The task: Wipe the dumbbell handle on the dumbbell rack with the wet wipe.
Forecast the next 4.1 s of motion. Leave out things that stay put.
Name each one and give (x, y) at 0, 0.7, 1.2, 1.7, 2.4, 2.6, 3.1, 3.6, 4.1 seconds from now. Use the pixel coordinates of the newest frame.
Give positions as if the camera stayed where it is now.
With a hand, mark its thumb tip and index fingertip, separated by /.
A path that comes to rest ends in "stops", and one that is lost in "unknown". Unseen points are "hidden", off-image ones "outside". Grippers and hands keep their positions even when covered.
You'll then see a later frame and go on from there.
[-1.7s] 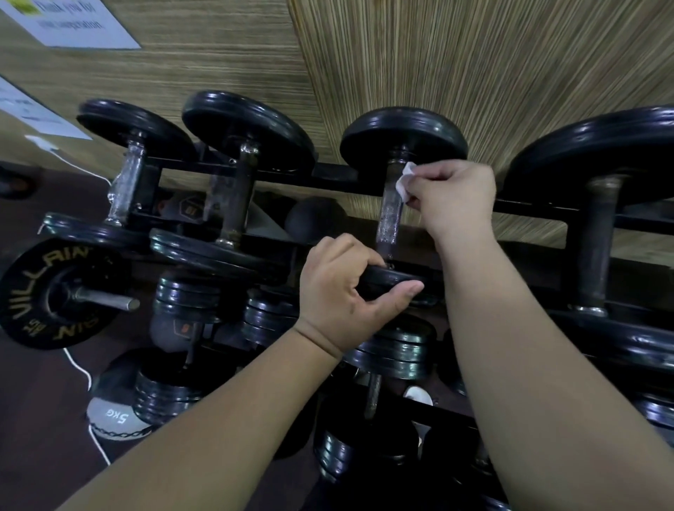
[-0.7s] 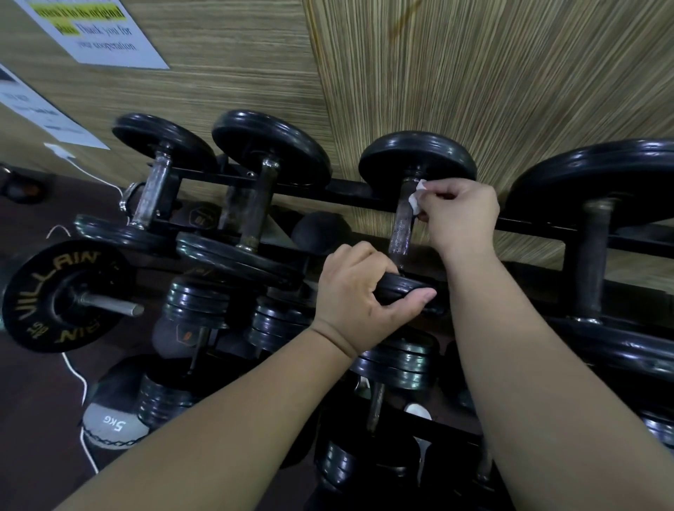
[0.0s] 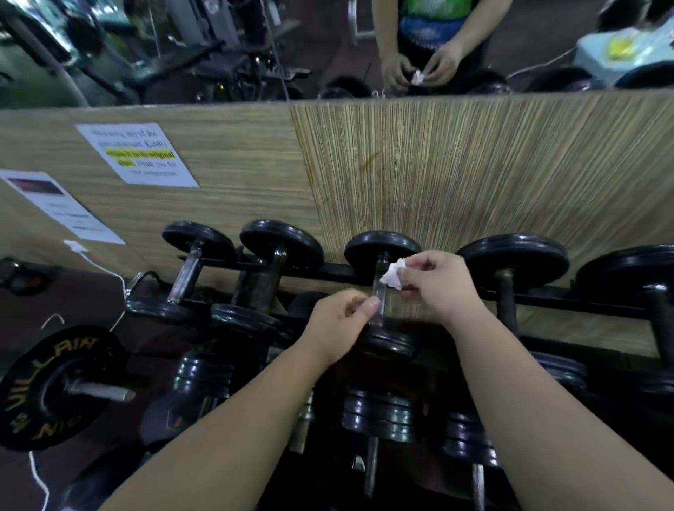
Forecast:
crumpled white wet wipe: (393, 275) (352, 247) (363, 291) (376, 289) (375, 286) (374, 296) (371, 306) (371, 297) (371, 305)
left hand: (372, 298)/(372, 305) (356, 256)/(354, 239) (362, 293)/(356, 277) (377, 289)/(374, 282) (376, 291)/(372, 284) (373, 291)/(370, 287) (370, 309)/(367, 307) (373, 298)/(370, 293) (372, 314)/(368, 314)
right hand: (398, 272)/(403, 265) (372, 269)/(369, 265) (363, 332)/(366, 323) (365, 332)/(369, 324) (368, 332)/(375, 325) stops

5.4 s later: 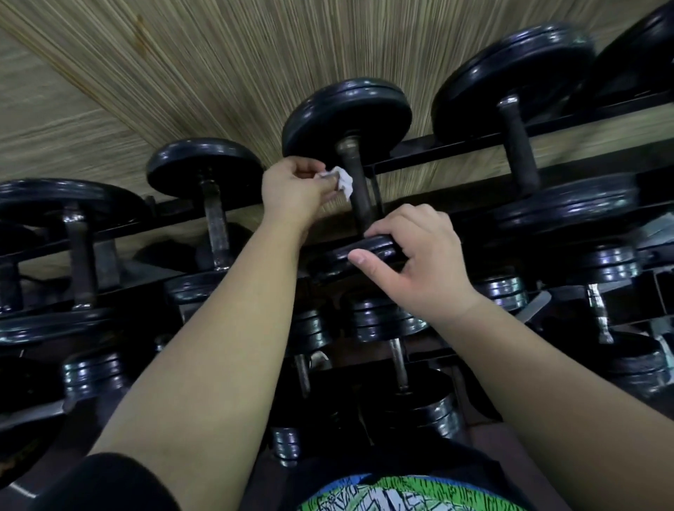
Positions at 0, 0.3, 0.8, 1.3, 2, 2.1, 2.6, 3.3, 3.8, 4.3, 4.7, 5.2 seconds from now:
crumpled white wet wipe: (340, 181) (349, 178) (345, 189) (346, 186) (355, 222) (351, 212) (353, 224) (384, 156) (409, 177) (375, 158) (362, 155) (366, 178)
left hand: (334, 181)/(326, 173) (348, 179)/(339, 179) (343, 198)/(339, 192) (342, 190)/(338, 183) (355, 230)/(351, 226) (354, 219)/(351, 214) (354, 233)/(351, 225) (379, 171)/(375, 158) (371, 235)/(372, 232) (378, 243)/(373, 242) stops
right hand: (355, 250)/(369, 238) (356, 250)/(367, 237) (354, 248)/(370, 235) (355, 246)/(371, 233) (356, 249)/(372, 234) (356, 249)/(373, 234) (358, 250)/(372, 237) (398, 150)/(394, 139) (404, 186)/(403, 160) (381, 156)/(374, 147) (363, 155)/(363, 154) (361, 173)/(367, 171)

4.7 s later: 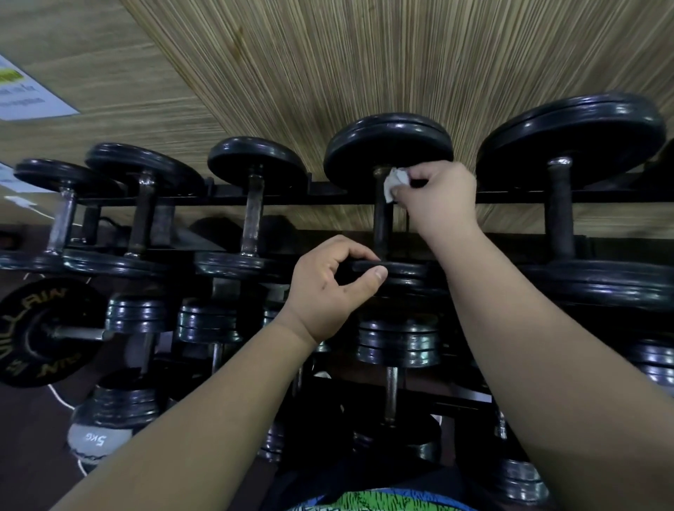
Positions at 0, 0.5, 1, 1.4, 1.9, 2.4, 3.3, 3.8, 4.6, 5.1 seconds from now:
crumpled white wet wipe: (395, 183) (392, 205) (392, 209) (391, 236) (389, 241) (390, 248) (672, 399) outside (613, 181) (573, 177)
left hand: (380, 268)/(377, 266) (379, 266)/(375, 265) (380, 265)/(373, 263) (379, 266)/(374, 263) (381, 267)/(374, 264) (382, 272)/(373, 266) (524, 352)/(537, 312) (655, 265)/(611, 270) (633, 275)/(596, 263) (611, 274)/(578, 264)
right hand: (395, 184)/(397, 182) (390, 200)/(395, 199) (388, 211)/(393, 205) (387, 239)/(390, 235) (385, 241)/(386, 235) (393, 257)/(395, 252) (669, 406)/outside outside (621, 182)/(609, 172) (581, 190)/(573, 167)

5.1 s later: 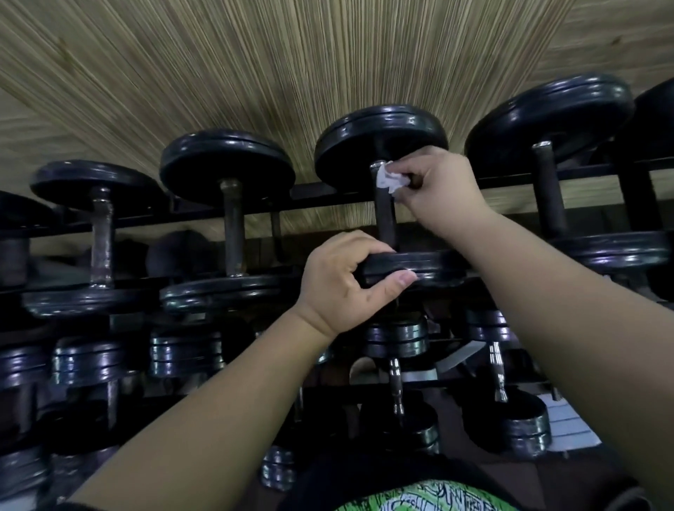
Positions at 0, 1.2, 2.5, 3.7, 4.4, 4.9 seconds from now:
crumpled white wet wipe: (391, 178) (392, 191) (397, 244) (366, 166) (365, 204) (374, 183)
left hand: (405, 264)/(390, 257) (406, 261)/(381, 257) (408, 265)/(378, 261) (369, 194)/(358, 169) (365, 212)/(361, 200) (375, 207)/(369, 195)
right hand: (398, 189)/(390, 168) (389, 191)/(390, 182) (405, 248)/(402, 243) (379, 184)/(375, 184) (408, 237)/(406, 247) (417, 238)/(413, 257)

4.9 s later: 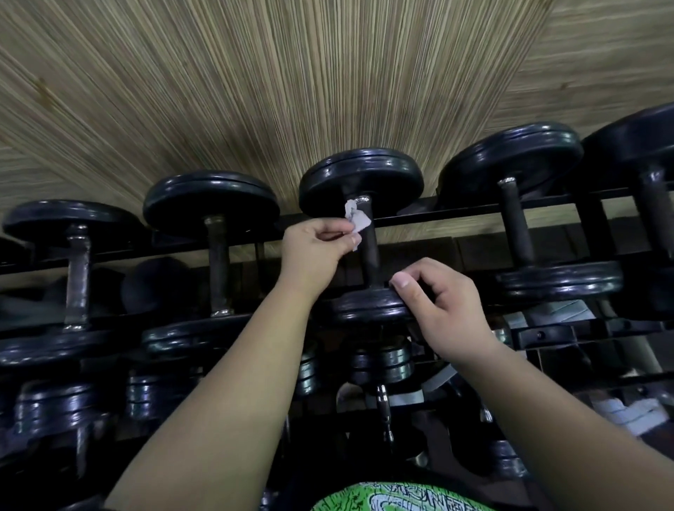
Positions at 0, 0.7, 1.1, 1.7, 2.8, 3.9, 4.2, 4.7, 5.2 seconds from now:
crumpled white wet wipe: (356, 218) (361, 235) (359, 218) (367, 249) (368, 256) (506, 240) (512, 208) (510, 221) (515, 202)
left hand: (357, 240)/(352, 229) (359, 248)/(358, 239) (359, 226)/(356, 219) (366, 257)/(362, 251) (368, 259)/(364, 255) (493, 226)/(506, 229) (505, 212)/(504, 200) (507, 240)/(504, 209) (508, 205)/(509, 188)
right hand: (399, 273)/(396, 291) (402, 283)/(393, 287) (404, 281)/(395, 288) (404, 280)/(396, 288) (408, 278)/(398, 290) (558, 281)/(569, 262) (565, 288)/(568, 262) (581, 296)/(572, 263) (570, 291)/(569, 255)

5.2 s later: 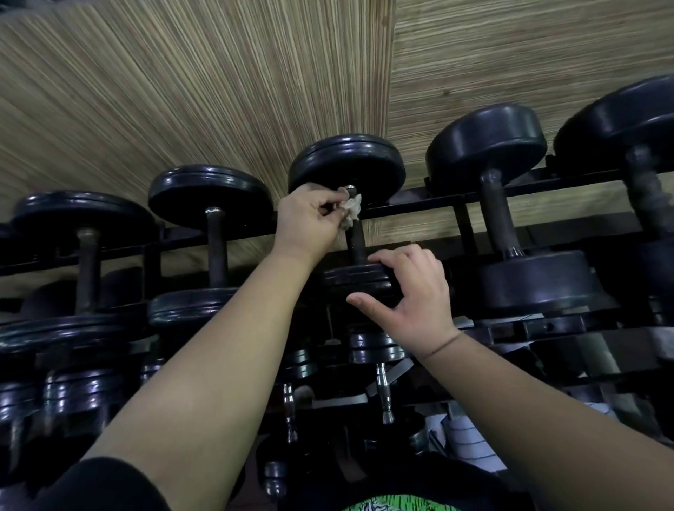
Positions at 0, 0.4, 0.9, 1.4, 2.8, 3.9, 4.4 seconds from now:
crumpled white wet wipe: (350, 208) (347, 225) (355, 250) (353, 245) (348, 217) (372, 217) (372, 206)
left hand: (343, 211)/(343, 195) (338, 226)/(339, 220) (345, 245)/(345, 238) (347, 247)/(346, 239) (337, 217)/(343, 208) (376, 267)/(367, 266) (379, 263)/(368, 269)
right hand: (351, 291)/(371, 257) (351, 292)/(374, 255) (352, 290)/(377, 256) (350, 292)/(377, 255) (388, 244)/(389, 218) (372, 217)/(387, 220) (369, 197)/(374, 197)

